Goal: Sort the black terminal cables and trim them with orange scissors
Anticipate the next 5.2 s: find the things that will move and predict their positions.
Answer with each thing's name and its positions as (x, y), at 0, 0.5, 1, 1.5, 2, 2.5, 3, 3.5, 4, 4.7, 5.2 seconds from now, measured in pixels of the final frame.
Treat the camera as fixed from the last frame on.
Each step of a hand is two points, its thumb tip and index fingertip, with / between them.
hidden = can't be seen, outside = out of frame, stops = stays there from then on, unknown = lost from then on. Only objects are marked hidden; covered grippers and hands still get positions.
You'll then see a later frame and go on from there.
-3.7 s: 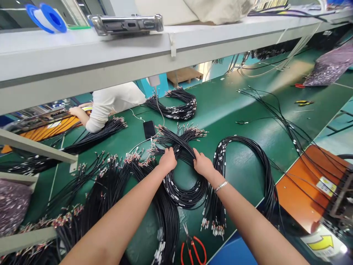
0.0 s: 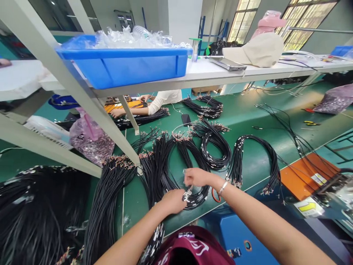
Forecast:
black terminal cable bundle: (178, 184) (176, 184) (173, 179) (176, 182) (176, 181) (178, 182) (177, 181) (173, 179) (174, 181) (169, 175) (173, 179)
clear plastic wrap strip: (187, 179) (189, 190) (185, 176) (189, 189) (187, 178) (188, 181) (182, 180) (184, 176) (208, 159) (186, 170) hidden
left hand: (185, 202)/(185, 200) (184, 205)/(186, 201) (179, 189)/(180, 188) (183, 203)/(185, 197) (178, 196)/(180, 195) (180, 195)/(180, 194) (177, 199)/(178, 197) (175, 192)/(176, 192) (174, 194)/(173, 196) (176, 184)/(175, 184) (174, 177)/(180, 183)
right hand: (189, 184)/(189, 185) (184, 180)/(185, 180) (188, 183)/(183, 178) (176, 173)/(179, 174) (196, 160)/(194, 155) (190, 171)/(189, 177) (167, 162)/(170, 156) (182, 186)/(178, 180) (206, 161)/(202, 157) (188, 181)/(183, 177) (186, 169)/(183, 170)

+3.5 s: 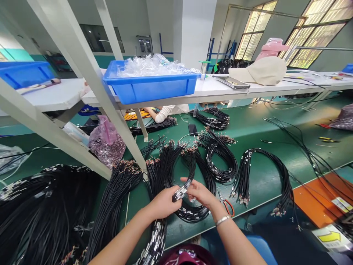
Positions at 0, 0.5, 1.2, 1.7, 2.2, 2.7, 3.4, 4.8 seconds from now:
black terminal cable bundle: (178, 188) (178, 192) (175, 185) (179, 189) (179, 196) (187, 188) (182, 190) (182, 191)
orange-handled scissors: (226, 205) (226, 205) (226, 205) (226, 205) (226, 205) (225, 204) (198, 228) (197, 224)
clear plastic wrap strip: (189, 184) (213, 169) (191, 179) hidden hidden hidden hidden hidden
left hand: (180, 200)/(180, 200) (178, 202)/(178, 204) (181, 191)/(180, 191) (180, 184)/(185, 191) (196, 210)/(193, 210) (196, 202)/(194, 192) (193, 207)/(195, 194) (194, 212)/(194, 194)
right hand: (187, 194)/(183, 188) (211, 171)/(208, 167) (193, 191)/(188, 187) (192, 178)/(189, 179) (195, 196)/(195, 197) (226, 211)/(227, 200) (198, 212)/(189, 215) (199, 207)/(191, 210)

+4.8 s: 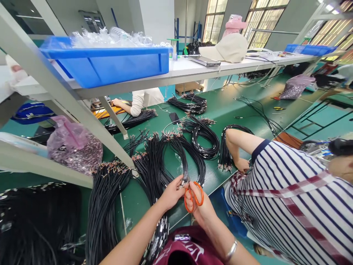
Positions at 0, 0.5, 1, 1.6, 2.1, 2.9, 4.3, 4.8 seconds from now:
black terminal cable bundle: (174, 175) (175, 175) (175, 175) (175, 179) (174, 176) (175, 181) (181, 184) (187, 193)
orange-handled scissors: (192, 194) (191, 196) (190, 195) (193, 190) (209, 173) (211, 171) stops
left hand: (188, 189)/(186, 175) (187, 190)/(184, 175) (187, 190)/(185, 174) (190, 194)/(189, 180) (187, 184)/(185, 176) (184, 189)/(184, 183) (170, 174)/(172, 180) (157, 157)/(160, 154)
right hand: (192, 182)/(186, 187) (190, 183)/(184, 188) (189, 183)/(184, 188) (193, 178)/(188, 184) (212, 173)/(209, 171) (177, 174)/(177, 176) (191, 157)/(190, 159) (210, 160)/(204, 160)

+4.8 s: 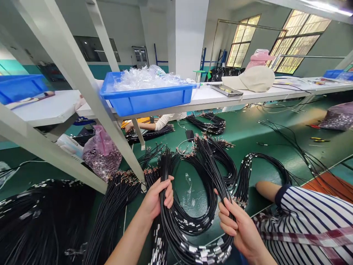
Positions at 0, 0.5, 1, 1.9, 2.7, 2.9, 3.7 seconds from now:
black terminal cable bundle: (194, 232) (198, 211) (231, 185) (217, 166) (217, 166) (216, 168) (221, 165)
left hand: (169, 180)/(173, 176) (175, 176)/(174, 173) (225, 166)/(222, 163) (219, 146)/(218, 146) (221, 144)/(220, 143) (218, 146)/(217, 147) (206, 170)/(206, 169)
right hand: (226, 199)/(219, 194) (230, 210)/(228, 219) unknown

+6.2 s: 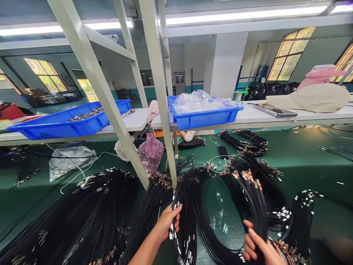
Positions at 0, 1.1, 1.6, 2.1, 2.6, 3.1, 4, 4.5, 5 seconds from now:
black terminal cable bundle: (190, 213) (208, 194) (226, 197) (223, 195) (218, 196) (220, 197) (223, 200) stops
orange-handled scissors: (281, 252) (281, 252) (267, 238) (270, 259) (240, 225) (239, 224) (240, 225) (243, 227) (241, 230)
left hand: (182, 205)/(181, 207) (227, 204)/(222, 214) (247, 206)/(245, 207) (235, 186)/(240, 193) (227, 185)/(233, 187) (228, 193)/(233, 190) (231, 199)/(235, 195) (233, 203)/(236, 198) (232, 205)/(236, 201)

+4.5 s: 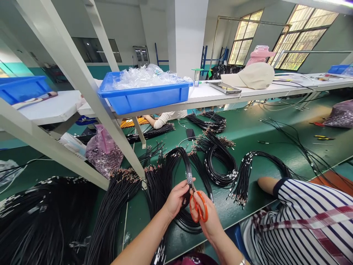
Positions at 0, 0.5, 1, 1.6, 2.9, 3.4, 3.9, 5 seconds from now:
black terminal cable bundle: (186, 184) (185, 186) (187, 186) (189, 189) (189, 186) (186, 185) (186, 186) (191, 212)
orange-handled scissors: (199, 203) (198, 206) (199, 206) (201, 207) (226, 210) (228, 209) (228, 209) hidden
left hand: (190, 186)/(194, 179) (189, 188)/(194, 182) (190, 189)/(195, 183) (193, 191)/(197, 184) (191, 181)/(196, 186) (188, 181)/(185, 177) (196, 189)/(194, 190) (171, 189)/(172, 190)
right hand: (196, 192)/(194, 201) (195, 195)/(193, 204) (196, 194)/(194, 202) (198, 194)/(195, 200) (225, 211)/(225, 207) (193, 183)/(187, 181) (216, 220)/(217, 218) (207, 181)/(208, 185)

